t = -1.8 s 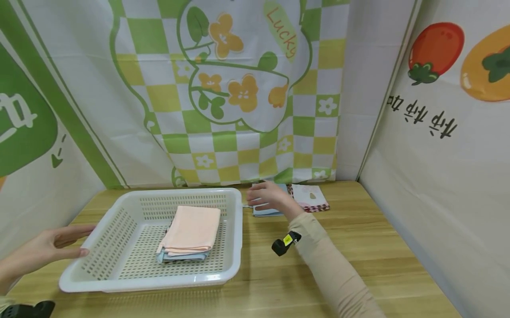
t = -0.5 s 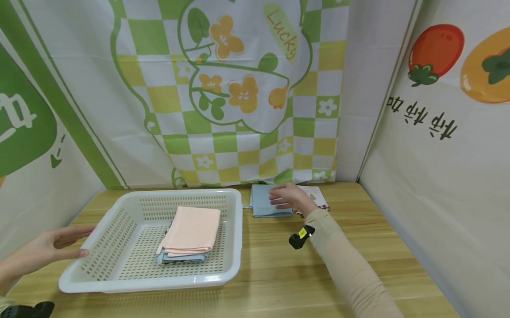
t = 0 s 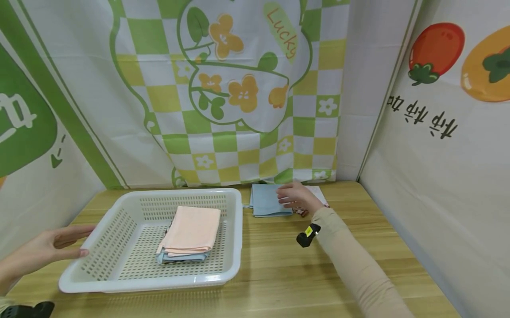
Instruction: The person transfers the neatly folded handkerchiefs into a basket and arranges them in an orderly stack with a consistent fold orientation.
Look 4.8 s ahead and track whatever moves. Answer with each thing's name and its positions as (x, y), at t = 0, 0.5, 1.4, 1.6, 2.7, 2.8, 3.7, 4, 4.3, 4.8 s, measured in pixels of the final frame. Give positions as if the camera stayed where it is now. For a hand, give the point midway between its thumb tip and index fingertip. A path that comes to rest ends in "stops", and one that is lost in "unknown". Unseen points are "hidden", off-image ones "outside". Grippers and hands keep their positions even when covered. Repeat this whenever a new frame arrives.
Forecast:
right hand: (271, 190) (278, 189) (289, 189) (292, 189) (305, 188) (306, 188) (315, 192) stops

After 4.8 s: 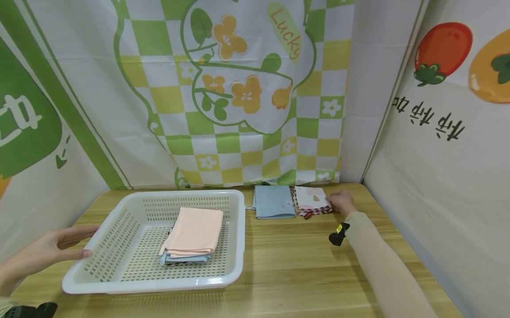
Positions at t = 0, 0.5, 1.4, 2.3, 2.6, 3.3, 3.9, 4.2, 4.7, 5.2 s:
right hand: (320, 196) (319, 196) (317, 196) (314, 194) (314, 192) (314, 190) (314, 188) stops

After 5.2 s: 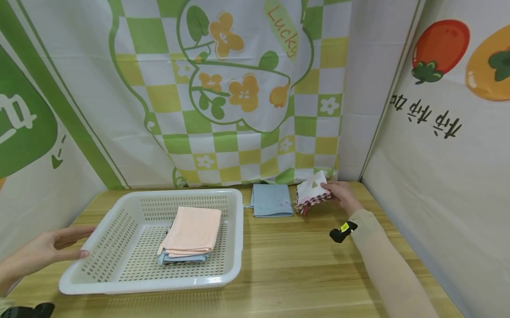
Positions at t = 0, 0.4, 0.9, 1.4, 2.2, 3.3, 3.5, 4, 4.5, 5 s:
white folded handkerchief with red checkered trim: (313, 190) (314, 188) (314, 186) (315, 186) (314, 187) (305, 191) (302, 193) (292, 192) (281, 194) (275, 194)
right hand: (314, 184) (315, 182) (316, 180) (317, 179) (317, 179) (307, 184) (304, 185) (295, 185) (285, 186) (278, 186)

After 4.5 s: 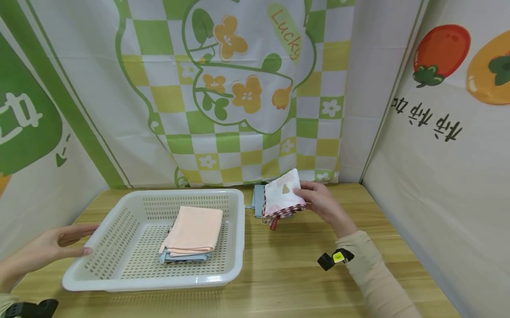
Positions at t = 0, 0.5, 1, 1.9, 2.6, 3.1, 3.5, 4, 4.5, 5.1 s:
white folded handkerchief with red checkered trim: (283, 194) (276, 194) (270, 193) (254, 192) (242, 194) (234, 195) (227, 198) (219, 199) (210, 200) (204, 202)
right hand: (286, 187) (280, 187) (274, 186) (257, 185) (246, 186) (238, 188) (230, 190) (222, 191) (214, 192) (209, 196)

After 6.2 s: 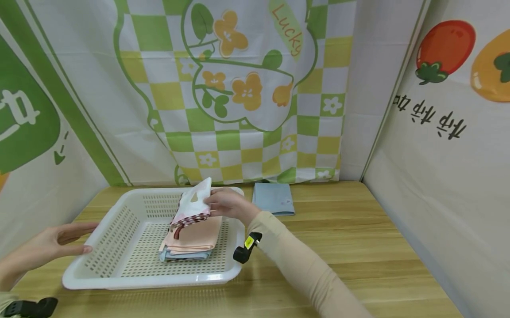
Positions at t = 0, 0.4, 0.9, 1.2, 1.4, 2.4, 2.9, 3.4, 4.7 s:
white folded handkerchief with red checkered trim: (192, 205) (187, 207) (188, 211) (190, 214) (191, 214) (194, 217) (195, 219) (197, 221) (201, 221)
right hand: (196, 198) (192, 201) (191, 205) (194, 207) (195, 209) (203, 212) (204, 212) (209, 210) (223, 195)

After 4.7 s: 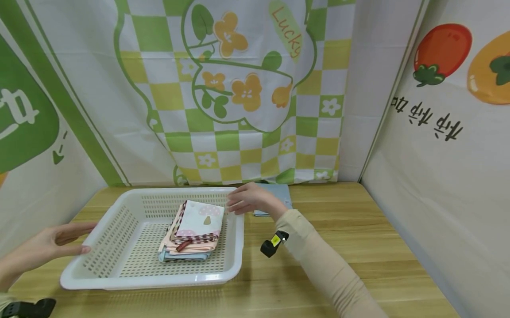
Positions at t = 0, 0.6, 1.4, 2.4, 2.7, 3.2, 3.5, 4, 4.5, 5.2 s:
right hand: (222, 196) (232, 193) (245, 189) (263, 189) (267, 188) (272, 187) (277, 187) (282, 185) (282, 186) (282, 190)

